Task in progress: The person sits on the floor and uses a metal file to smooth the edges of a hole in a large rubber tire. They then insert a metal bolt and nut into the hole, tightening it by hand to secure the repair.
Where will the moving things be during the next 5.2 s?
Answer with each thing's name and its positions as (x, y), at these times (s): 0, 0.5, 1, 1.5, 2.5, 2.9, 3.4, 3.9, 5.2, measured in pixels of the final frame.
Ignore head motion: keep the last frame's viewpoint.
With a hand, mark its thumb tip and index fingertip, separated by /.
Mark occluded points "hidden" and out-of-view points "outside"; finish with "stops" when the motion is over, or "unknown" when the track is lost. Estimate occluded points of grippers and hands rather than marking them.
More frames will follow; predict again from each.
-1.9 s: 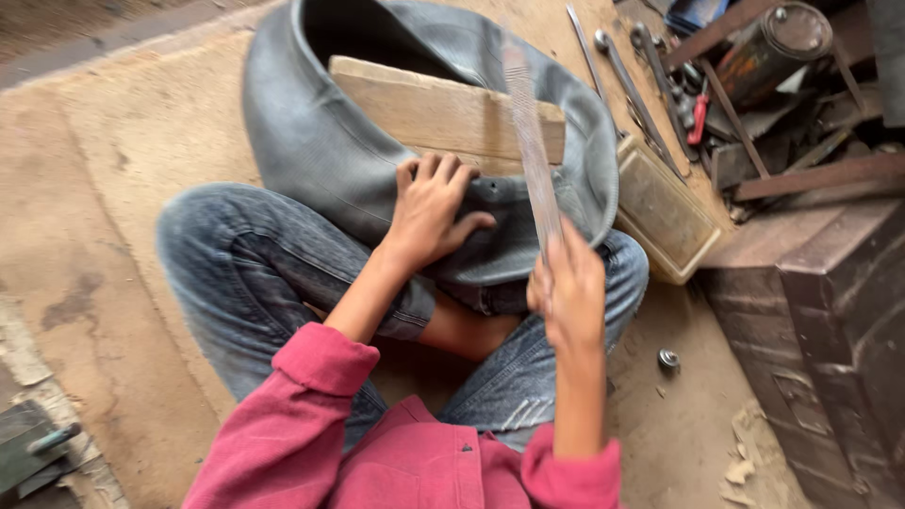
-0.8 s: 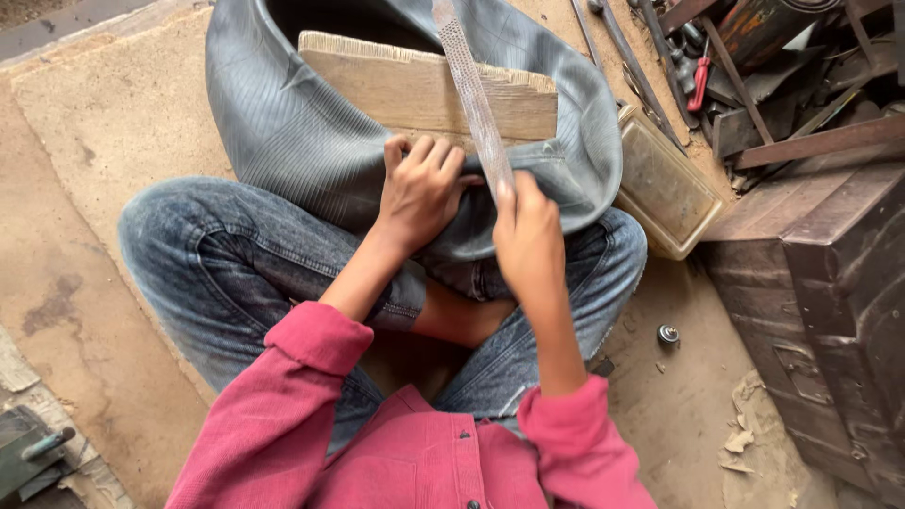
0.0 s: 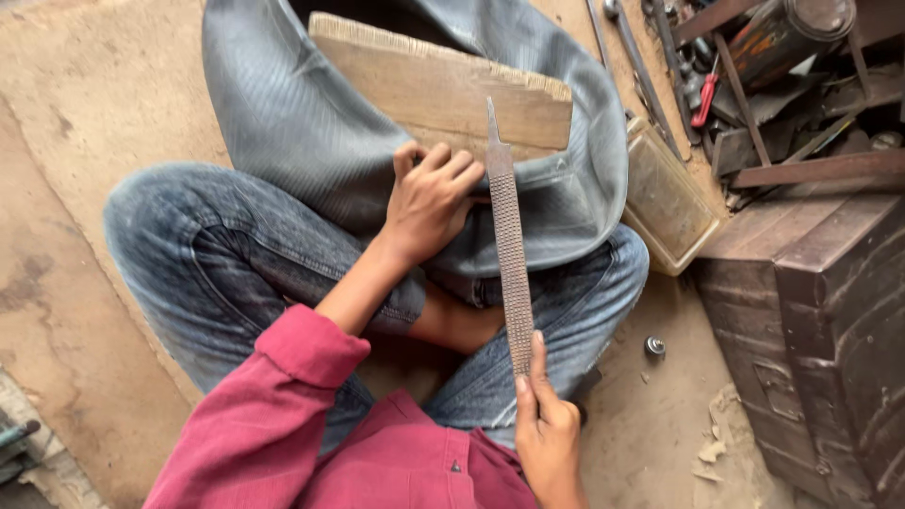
long metal rasp file: (509, 252) (503, 247) (499, 235) (502, 218) (507, 179) (492, 115) (485, 114) (505, 141) (504, 164)
left hand: (471, 198)/(474, 178) (474, 196)/(465, 174) (477, 201)/(463, 177) (483, 198)/(468, 172) (487, 200)/(467, 177) (488, 192)/(471, 175) (478, 187)/(468, 168) (485, 195)/(474, 178) (483, 196)/(472, 179)
right hand: (526, 362)/(540, 311) (509, 362)/(527, 314) (497, 348)/(515, 301) (502, 342)/(519, 300) (522, 290)/(530, 248) (508, 215)/(516, 170) (502, 224)/(511, 178) (512, 259)/(521, 216) (501, 282)/(520, 235)

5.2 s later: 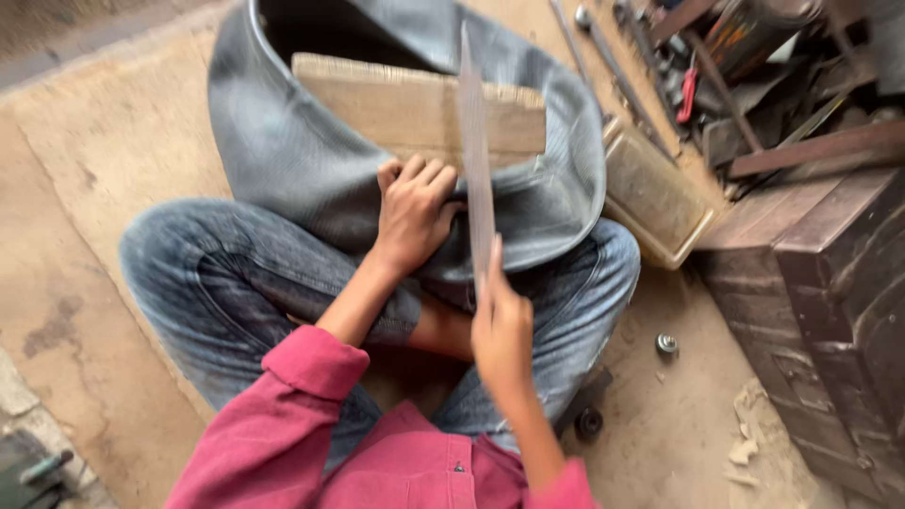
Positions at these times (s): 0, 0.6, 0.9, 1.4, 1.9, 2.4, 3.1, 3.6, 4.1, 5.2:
long metal rasp file: (477, 173) (498, 141) (479, 184) (473, 134) (471, 121) (470, 142) (466, 144) (514, 250) (484, 228) (613, 302)
gray rubber inner tube: (311, 158) (327, 150) (321, 167) (320, 166) (319, 173) (314, 167) (308, 170) (297, 166) (300, 162) (314, 183)
left hand: (462, 206)/(448, 190) (475, 195)/(461, 175) (464, 212)/(458, 193) (460, 206)/(461, 183) (470, 212)/(456, 192) (465, 207)/(448, 187) (457, 209)/(443, 178) (461, 212)/(439, 175) (447, 202)/(442, 182) (452, 210)/(468, 178)
right hand: (485, 288)/(498, 240) (505, 258)/(502, 227) (498, 283)/(502, 245) (492, 236)/(491, 204) (499, 232)/(494, 199) (490, 255)/(481, 226) (458, 239)/(477, 186) (513, 373)/(519, 342) (478, 339)/(488, 295) (584, 380)/(615, 367)

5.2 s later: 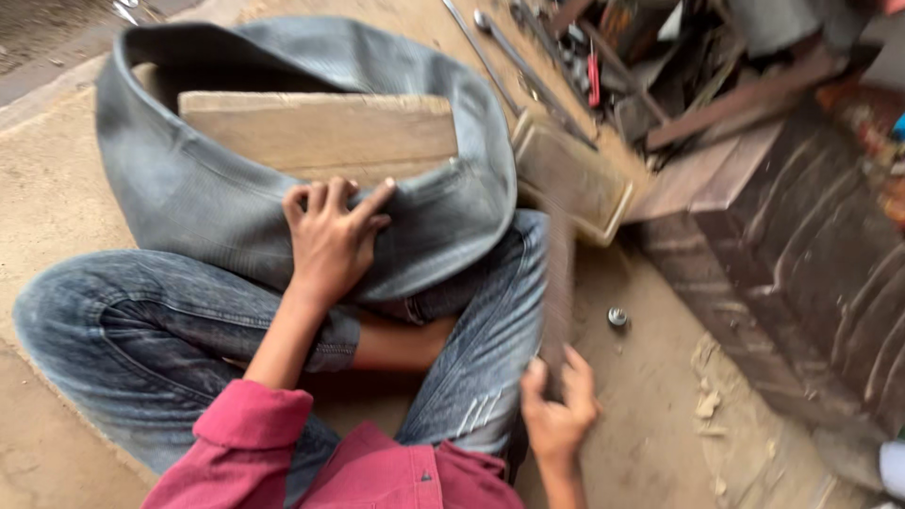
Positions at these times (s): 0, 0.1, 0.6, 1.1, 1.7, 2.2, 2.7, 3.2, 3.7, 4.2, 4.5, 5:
long metal rasp file: (557, 283) (597, 322) (538, 392) stops
gray rubber inner tube: (233, 215) (241, 215) (263, 208) (247, 201) (234, 201) (240, 206) (231, 199) (237, 205) (240, 205) (241, 206) (235, 217) (232, 200)
yellowish plastic box with hinged lid: (573, 177) (573, 177) (573, 177) (561, 183) (571, 202) (571, 195) (571, 199) (576, 217) (580, 247) (594, 246) (592, 238) (592, 238)
small round black and silver plug: (618, 320) (618, 320) (618, 320) (624, 348) (631, 378) (646, 377) stops
left hand: (382, 219)/(391, 186) (391, 221)/(395, 189) (381, 209)/(365, 188) (378, 207)/(357, 186) (387, 206)/(364, 181) (390, 207)/(366, 184) (382, 203)/(360, 181) (393, 193)/(366, 172) (395, 187)/(364, 169) (393, 194)/(366, 175) (385, 198)/(358, 177) (377, 194)/(354, 173)
right hand: (536, 363)/(563, 345) (564, 398)/(586, 396) (596, 353)/(600, 366) (559, 240)/(583, 176) (606, 349)/(628, 353) (546, 256)/(585, 206) (637, 218)/(630, 230) (584, 271)/(602, 257) (563, 311)/(563, 292) (656, 314)/(640, 286) (644, 297)/(646, 280) (614, 221)/(614, 219)

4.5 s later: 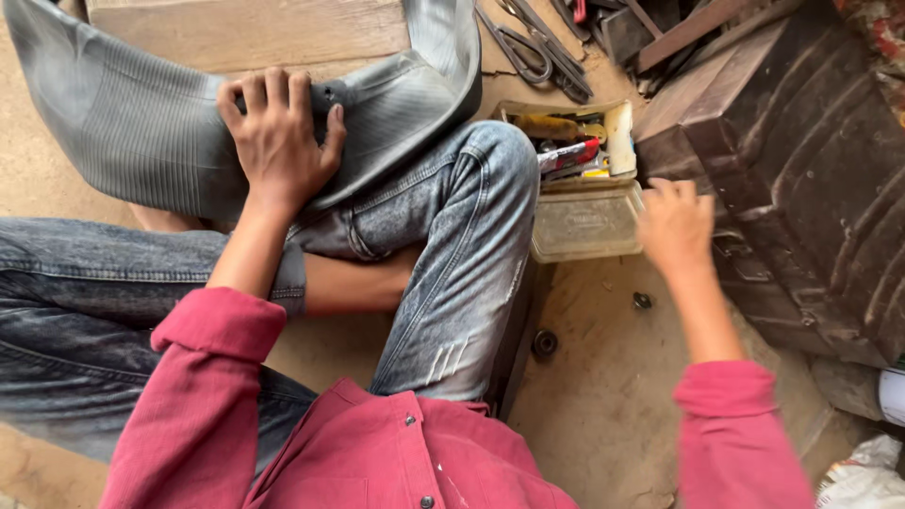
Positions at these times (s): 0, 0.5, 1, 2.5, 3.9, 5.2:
gray rubber inner tube: (156, 134) (144, 112) (147, 120) (134, 102) (151, 132) (120, 98)
silver bolt with nut: hidden hidden hidden (378, 88) (315, 80) (345, 80)
left hand: (333, 108)/(298, 84) (322, 103)/(291, 77) (326, 107)/(295, 73) (360, 117)/(325, 47) (337, 112)/(291, 62) (336, 97)/(320, 85)
right hand: (643, 214)/(645, 195) (612, 134)/(613, 132) (607, 149)/(618, 144) (387, 91)/(387, 76) (326, 87)/(317, 68) (365, 91)/(354, 79)

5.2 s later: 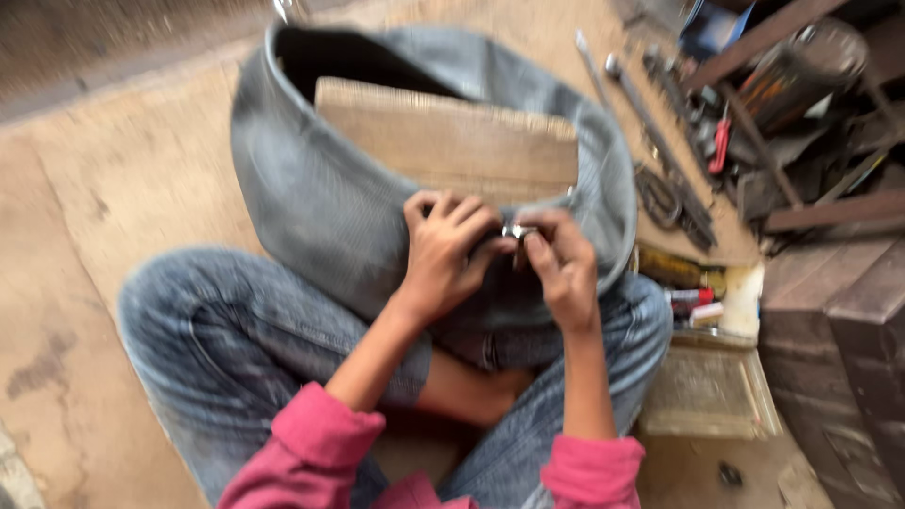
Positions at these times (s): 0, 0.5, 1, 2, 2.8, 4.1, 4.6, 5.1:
right hand: (529, 243)/(521, 230) (548, 236)/(521, 229) (571, 230)/(526, 232) (519, 249)/(517, 232) (528, 249)/(530, 228) (530, 242)/(528, 235) (522, 248)/(521, 237) (526, 252)/(525, 232)

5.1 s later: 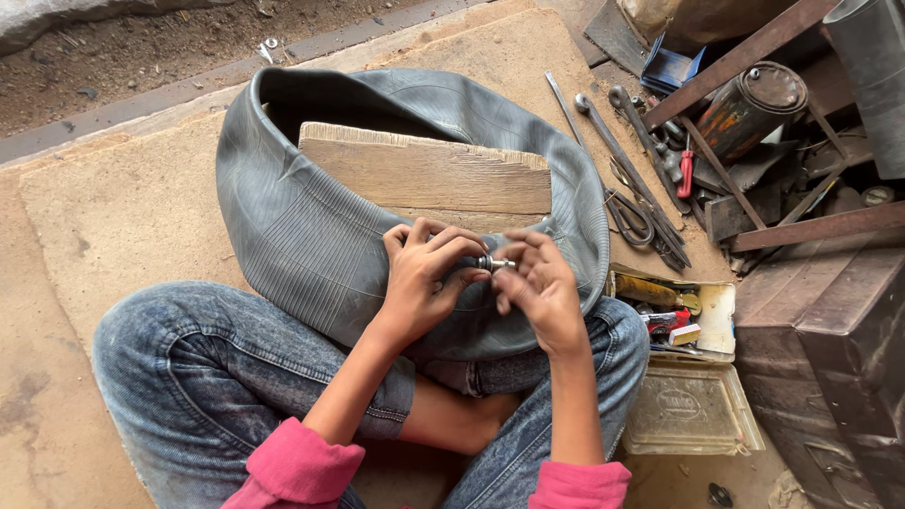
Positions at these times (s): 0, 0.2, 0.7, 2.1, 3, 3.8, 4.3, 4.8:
right hand: (504, 270)/(503, 251) (501, 277)/(505, 251) (506, 270)/(503, 260) (501, 277)/(505, 259) (499, 273)/(502, 253) (499, 274)/(515, 231) (504, 266)/(507, 242) (499, 278)/(512, 237)

